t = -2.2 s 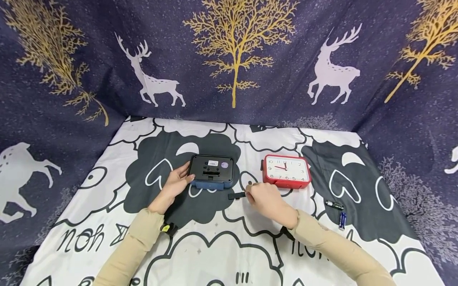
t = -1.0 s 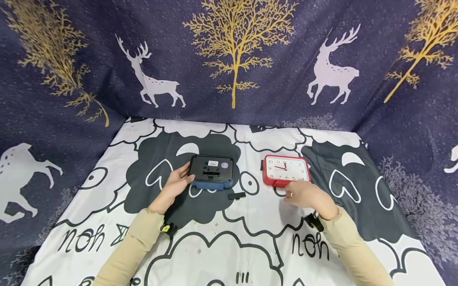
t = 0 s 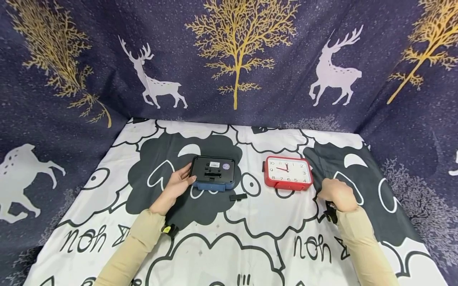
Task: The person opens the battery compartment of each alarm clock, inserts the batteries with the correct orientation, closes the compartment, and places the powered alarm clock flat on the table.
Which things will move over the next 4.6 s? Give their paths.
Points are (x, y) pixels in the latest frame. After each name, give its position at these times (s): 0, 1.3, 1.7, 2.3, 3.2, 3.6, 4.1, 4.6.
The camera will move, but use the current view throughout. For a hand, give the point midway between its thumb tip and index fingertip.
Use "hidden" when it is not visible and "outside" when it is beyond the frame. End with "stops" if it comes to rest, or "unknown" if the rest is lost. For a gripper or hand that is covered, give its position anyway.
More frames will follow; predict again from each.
black AA battery: hidden hidden hidden (316, 173) (310, 166) (306, 167) (297, 171) (282, 168)
right hand: (325, 195) (331, 201) (325, 198) (322, 179) (312, 169) (304, 169) (298, 171) (285, 168)

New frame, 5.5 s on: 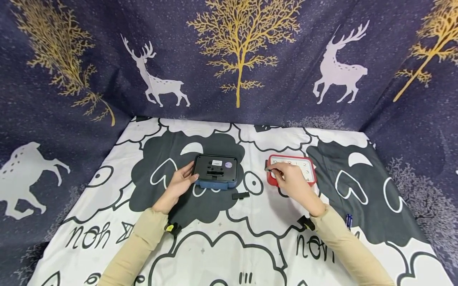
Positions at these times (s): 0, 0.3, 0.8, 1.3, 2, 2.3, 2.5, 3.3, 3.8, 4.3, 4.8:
black AA battery: (269, 169) (263, 171) (255, 172) (248, 171) (240, 173) (237, 172) (232, 173) (226, 172) (223, 173) (220, 175) (218, 173)
right hand: (271, 170) (264, 171) (257, 171) (250, 172) (242, 174) (238, 172) (234, 172) (228, 172) (223, 173) (221, 174) (218, 174)

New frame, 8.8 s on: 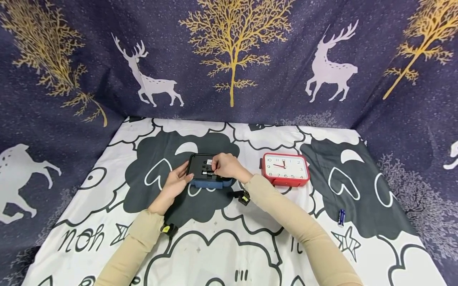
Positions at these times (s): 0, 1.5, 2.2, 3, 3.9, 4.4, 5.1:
black battery compartment cover: (235, 194) (235, 194) (235, 194) (236, 194) (232, 191) (230, 188) (227, 188)
right hand: (214, 172) (219, 174) (231, 199) (235, 198) (232, 193) stops

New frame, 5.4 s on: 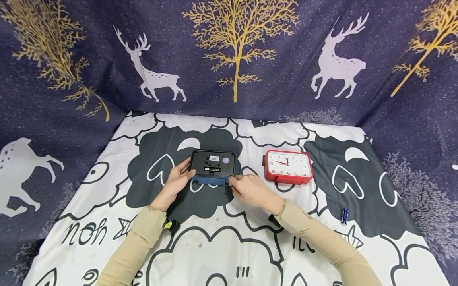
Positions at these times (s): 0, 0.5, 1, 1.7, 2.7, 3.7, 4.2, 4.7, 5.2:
black battery compartment cover: (229, 185) (224, 184) (219, 180) (215, 174) (210, 172) (207, 171) stops
right hand: (234, 188) (226, 186) (219, 181) (214, 176) (211, 173) stops

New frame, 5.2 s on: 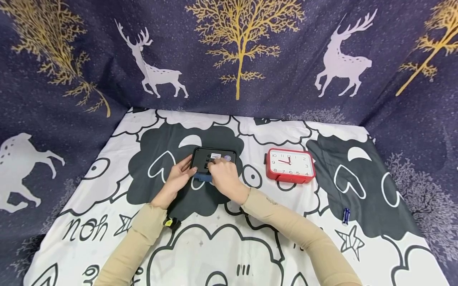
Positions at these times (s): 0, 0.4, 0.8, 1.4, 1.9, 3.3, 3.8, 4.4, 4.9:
right hand: (211, 169) (211, 171) (212, 168) (212, 168) (211, 162) (212, 168) (215, 169) (220, 171) (224, 166)

